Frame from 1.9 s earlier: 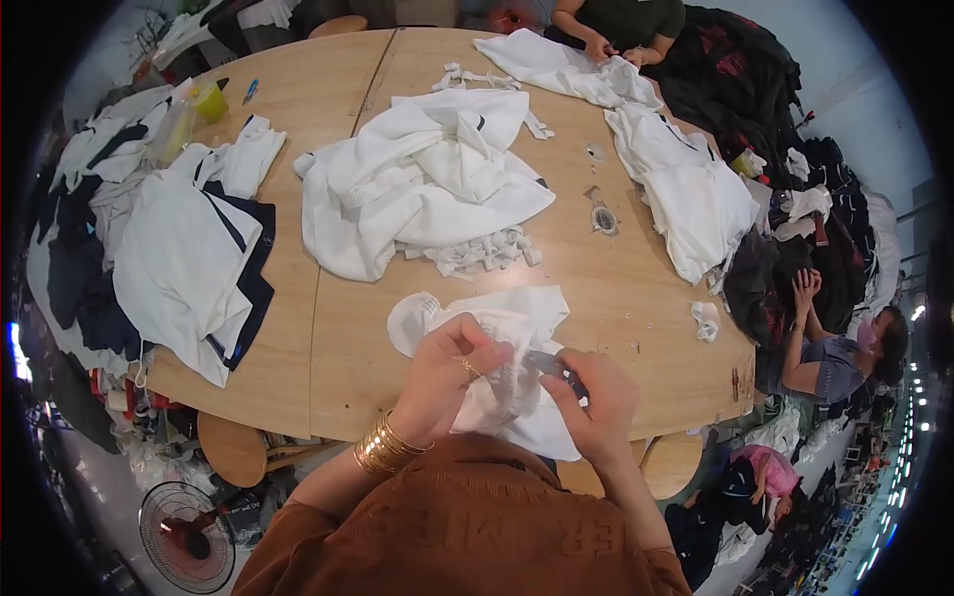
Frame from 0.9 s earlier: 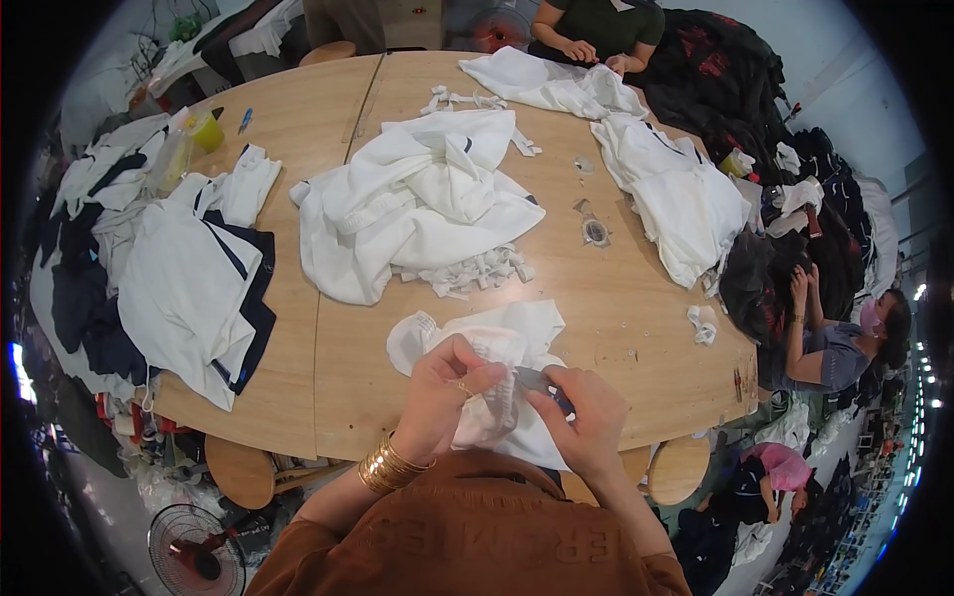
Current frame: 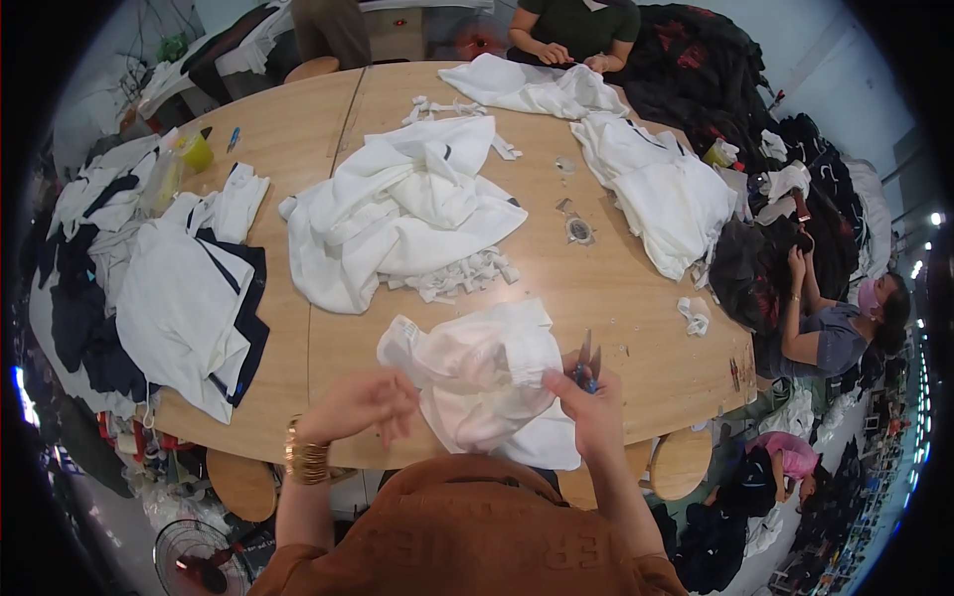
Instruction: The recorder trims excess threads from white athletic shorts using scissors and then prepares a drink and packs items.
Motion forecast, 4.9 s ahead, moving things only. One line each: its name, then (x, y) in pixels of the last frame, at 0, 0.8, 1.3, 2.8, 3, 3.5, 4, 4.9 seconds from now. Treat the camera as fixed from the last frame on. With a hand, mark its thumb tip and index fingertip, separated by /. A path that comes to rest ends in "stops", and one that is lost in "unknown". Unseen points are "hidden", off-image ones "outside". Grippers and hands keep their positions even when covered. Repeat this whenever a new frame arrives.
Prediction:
white athletic shorts: (480, 380) (513, 403) (505, 401) (501, 415) (500, 414) (496, 398) (487, 403) (466, 389)
blue thread snips: (587, 367) (605, 379) (591, 389) (528, 401) (543, 394) (545, 380) (531, 349) (584, 308)
left hand: (408, 403)/(408, 392) (495, 385)/(533, 361) (497, 389)/(519, 365) (476, 374)/(508, 375) (479, 369)/(509, 367) (484, 353)/(494, 307) (464, 335)/(480, 295) (436, 339)/(446, 334)
right hand: (545, 378)/(549, 381) (560, 384)/(559, 377) (551, 386)/(549, 390) (514, 408)/(529, 386) (518, 410)/(537, 387) (494, 378)/(526, 336) (490, 345)/(548, 286) (556, 343)/(550, 324)

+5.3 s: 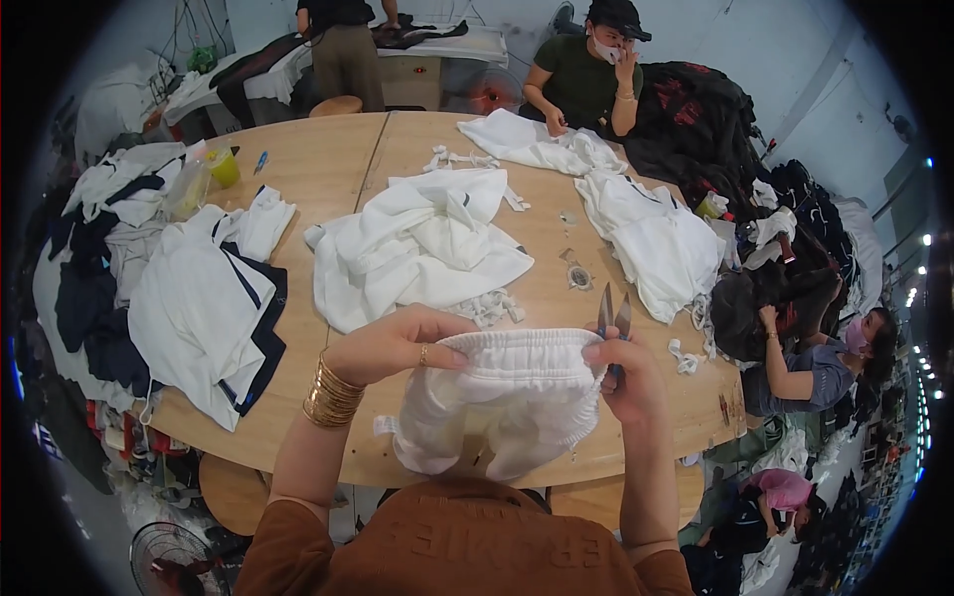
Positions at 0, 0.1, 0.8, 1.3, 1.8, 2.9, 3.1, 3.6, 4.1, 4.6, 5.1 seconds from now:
white athletic shorts: (499, 399) (497, 399) (540, 382) (534, 337) (449, 395) (413, 327) (429, 352) (427, 372) (425, 380) (428, 384) (422, 305)
blue thread snips: (613, 328) (613, 325) (675, 304) (733, 302) (536, 457) (615, 288) (595, 411) (580, 428) (605, 400) (535, 326) (685, 296)
left hand: (464, 364)/(486, 354) (458, 364)/(486, 351) (449, 360)/(474, 345) (422, 277)/(444, 263) (329, 419)/(339, 410) (298, 380)/(305, 349) (317, 403)/(316, 371) (367, 386)/(363, 355) (347, 487)/(344, 481) (355, 347)/(339, 342) (252, 290)/(268, 273)
right hand: (586, 348)/(579, 341) (590, 348)/(584, 340) (654, 321)/(648, 319) (692, 301)/(687, 294) (527, 457)/(524, 447) (599, 284)/(600, 282) (581, 406)/(588, 400) (566, 428)/(567, 424) (589, 397)/(589, 394) (520, 327)/(530, 326) (650, 295)/(651, 291)

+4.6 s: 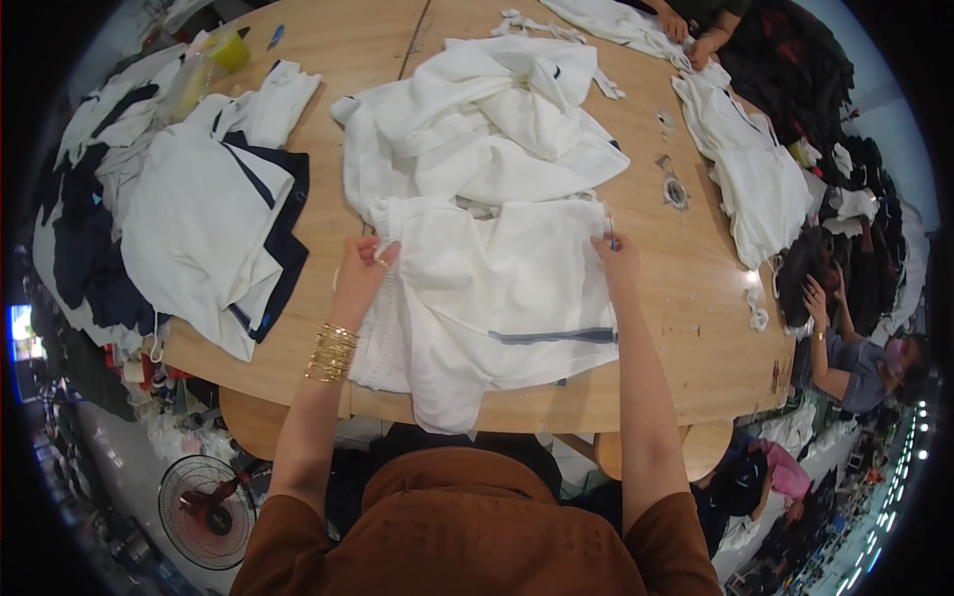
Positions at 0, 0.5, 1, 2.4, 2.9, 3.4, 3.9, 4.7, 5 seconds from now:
white athletic shorts: (484, 298) (517, 225) (474, 314) (486, 332) (507, 352) (507, 351) (517, 361) (382, 316) (377, 320)
blue thread snips: (613, 238) (815, 281) (612, 404) (637, 272) (653, 426) (652, 417) (690, 354) (625, 315) (598, 300)
left hand: (395, 252)/(373, 244) (247, 204)/(271, 175) (335, 339)/(321, 309) (380, 293)/(379, 287) (380, 318)/(370, 291) (381, 336)/(363, 315) (454, 369)/(450, 340) (416, 344)/(420, 322) (453, 370)/(450, 325)
right hand: (596, 237)/(606, 237) (777, 260)/(779, 256) (600, 402)/(597, 399) (625, 269)/(627, 281) (638, 424)/(638, 426) (639, 414)/(639, 416) (679, 344)/(675, 347) (558, 293)/(580, 274) (423, 322)/(443, 307)

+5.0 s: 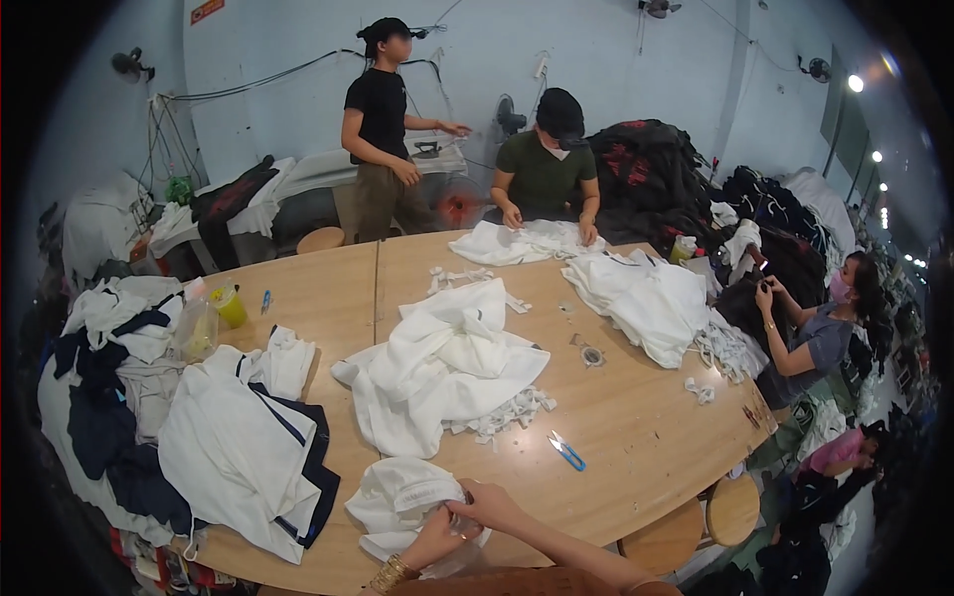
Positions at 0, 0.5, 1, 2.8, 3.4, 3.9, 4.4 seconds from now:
white athletic shorts: (410, 510) (433, 519) (485, 501) (464, 471) (448, 493) (398, 509) (214, 454)
left hand: (476, 529)/(465, 502) (426, 512)/(434, 506) (572, 531)/(583, 524) (384, 508)/(405, 498) (355, 515)/(382, 508) (405, 528)/(405, 518) (156, 364)/(141, 360)
right hand: (444, 502)/(455, 493) (482, 502)/(475, 510) (507, 528)/(497, 522) (531, 427)/(513, 421) (548, 405)/(528, 409) (478, 514)/(455, 479) (437, 464)/(429, 452)

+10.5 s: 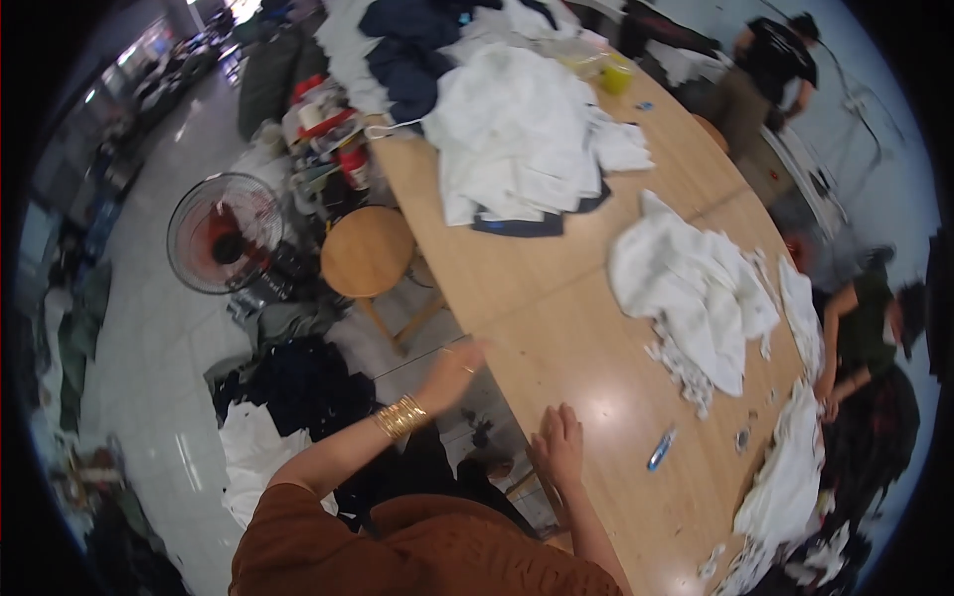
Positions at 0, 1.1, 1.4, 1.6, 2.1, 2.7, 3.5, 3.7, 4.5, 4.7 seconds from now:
round wooden stool: (367, 252) (367, 252) (367, 252) (367, 252) (384, 276) (390, 352) (435, 377) (432, 369) (460, 390) (467, 392)
left hand: (486, 361)/(494, 351) (369, 259)/(359, 248) (449, 289)/(448, 281) (422, 332)/(434, 338) (389, 313)/(397, 324) (395, 387)/(401, 397) (420, 411)/(423, 424) (412, 400)/(414, 415) (464, 444)/(467, 455) (438, 474)/(435, 467)
right hand: (538, 438)/(553, 411) (570, 416)/(586, 395) (567, 414)/(582, 393) (566, 410)/(581, 388) (562, 396)/(573, 372) unknown

